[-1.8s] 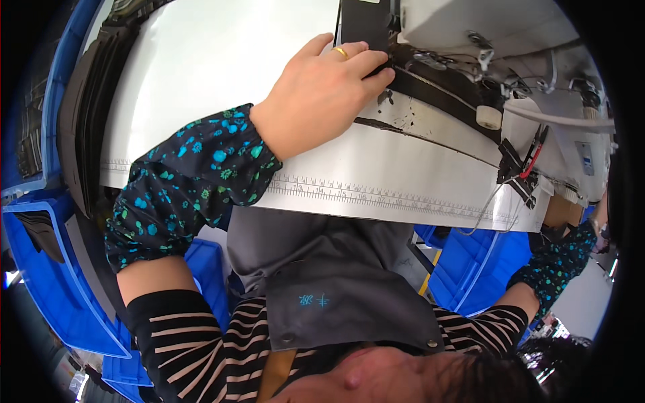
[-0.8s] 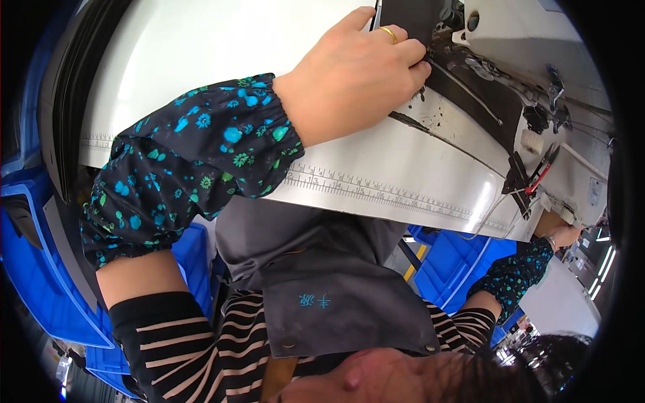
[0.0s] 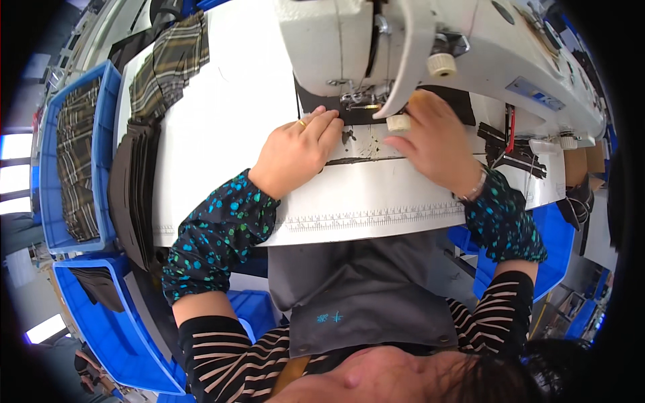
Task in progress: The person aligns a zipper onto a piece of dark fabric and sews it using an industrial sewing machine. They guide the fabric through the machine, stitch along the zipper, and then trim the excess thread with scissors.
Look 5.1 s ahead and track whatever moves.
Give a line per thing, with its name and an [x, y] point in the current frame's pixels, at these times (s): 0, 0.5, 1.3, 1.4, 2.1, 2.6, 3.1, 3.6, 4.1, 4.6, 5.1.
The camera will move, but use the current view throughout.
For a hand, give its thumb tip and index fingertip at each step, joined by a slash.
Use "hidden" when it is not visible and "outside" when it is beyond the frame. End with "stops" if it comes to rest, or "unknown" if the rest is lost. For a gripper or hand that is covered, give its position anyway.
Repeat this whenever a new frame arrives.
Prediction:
dark fabric panel with zipper: [393, 106] [402, 117] [394, 109] [396, 107] [396, 107] [394, 108] [386, 185] [392, 187] [390, 185] [389, 183] [391, 162]
left hand: [324, 138]/[336, 118] [325, 143]/[342, 122] [340, 137]/[344, 119] [339, 134]/[342, 118] [335, 132]/[337, 120] [334, 132]/[338, 116] [337, 146]/[338, 117] [348, 162]/[342, 124] [348, 163]/[345, 124] [348, 159]/[340, 120] [339, 149]/[338, 117]
right hand: [388, 141]/[392, 118] [363, 150]/[363, 117] [359, 141]/[375, 123] [359, 137]/[370, 117] [363, 144]/[368, 115] [369, 133]/[375, 108] [363, 172]/[367, 135] [368, 174]/[370, 136] [368, 174]/[368, 132] [367, 172]/[378, 135] [365, 248]/[356, 204]

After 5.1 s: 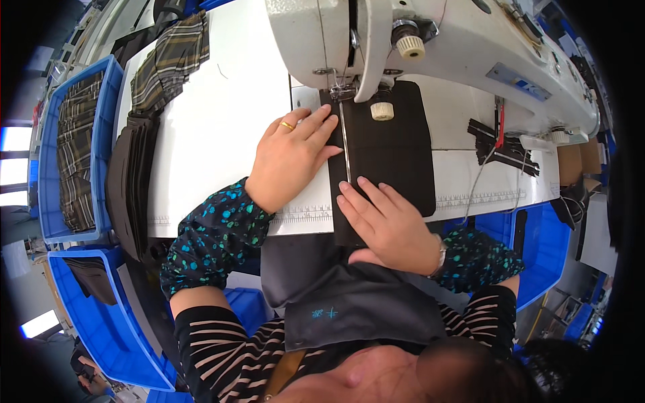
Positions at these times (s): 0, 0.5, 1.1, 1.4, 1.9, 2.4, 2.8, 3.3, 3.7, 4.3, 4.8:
dark fabric panel with zipper: [381, 161] [383, 154] [381, 156] [397, 151] [397, 154] [383, 157] [385, 156] [379, 150] [374, 138] [373, 132] [368, 120]
left hand: [331, 148]/[331, 117] [346, 211]/[350, 199] [343, 224]/[342, 216] [362, 222]/[354, 206] [355, 228]/[351, 214] [335, 241]/[334, 229] [340, 202]/[342, 160] [340, 194]/[337, 142] [336, 165]/[335, 114] [338, 177]/[340, 142] [336, 140]/[335, 112]
right hand: [356, 245]/[346, 200] [378, 213]/[360, 189] [424, 180]/[411, 143] [455, 174]/[438, 167] [427, 214]/[424, 205] [365, 238]/[355, 209] [361, 247]/[355, 212] [361, 211]/[356, 156] [354, 178]/[353, 127] [357, 196]/[357, 149] [355, 160]/[358, 125]

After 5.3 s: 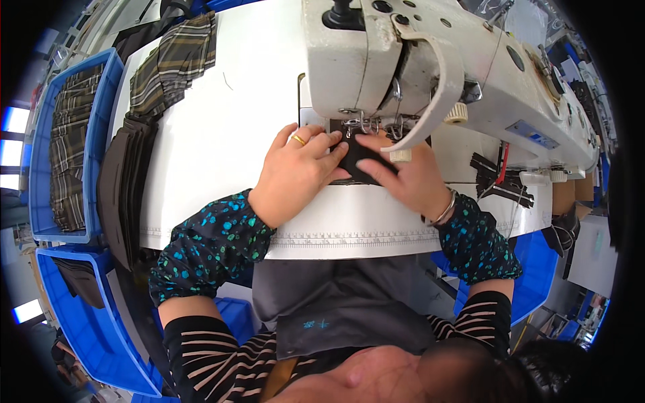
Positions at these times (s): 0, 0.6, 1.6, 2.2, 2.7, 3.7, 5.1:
dark fabric panel with zipper: [371, 146] [372, 140] [372, 137] [381, 144] [373, 145] [378, 140] [393, 171]
left hand: [341, 176]/[342, 147] [340, 163]/[342, 138] [341, 161]/[341, 135] [350, 163]/[350, 134] [344, 165]/[343, 136] [347, 160]/[346, 133] [339, 177]/[338, 139]
right hand: [363, 170]/[364, 140] [355, 177]/[356, 141] [356, 175]/[357, 139] [600, 138]/[602, 135] [597, 158]/[591, 151] [591, 183]/[590, 176] [357, 184]/[368, 156]

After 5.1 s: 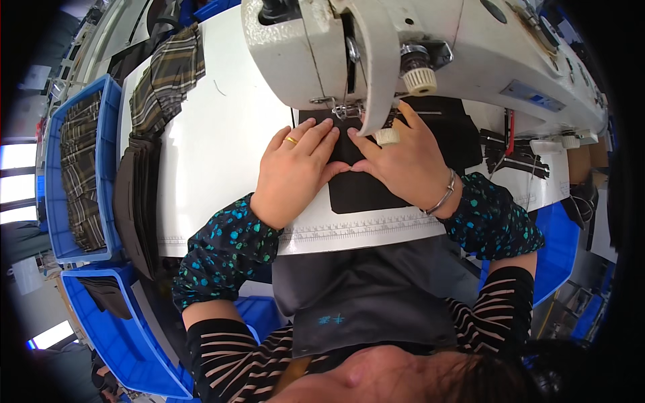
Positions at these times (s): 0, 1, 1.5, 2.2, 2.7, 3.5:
right hand: [359, 171]/[366, 141] [358, 166]/[364, 138] [354, 163]/[356, 125] [395, 102]/[399, 89] [408, 92]/[405, 82] [585, 152]/[576, 144]

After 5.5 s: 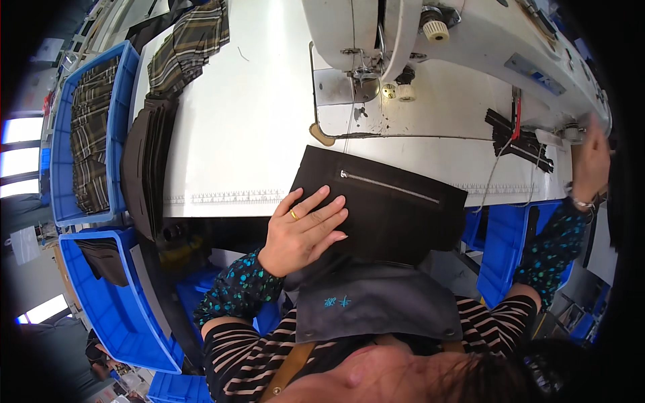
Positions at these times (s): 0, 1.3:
red-handled thread snips: [516, 114] [412, 155]
left hand: [339, 235]/[344, 213] [342, 195]/[328, 164]
right hand: [593, 120]/[592, 113] [430, 155]/[411, 137]

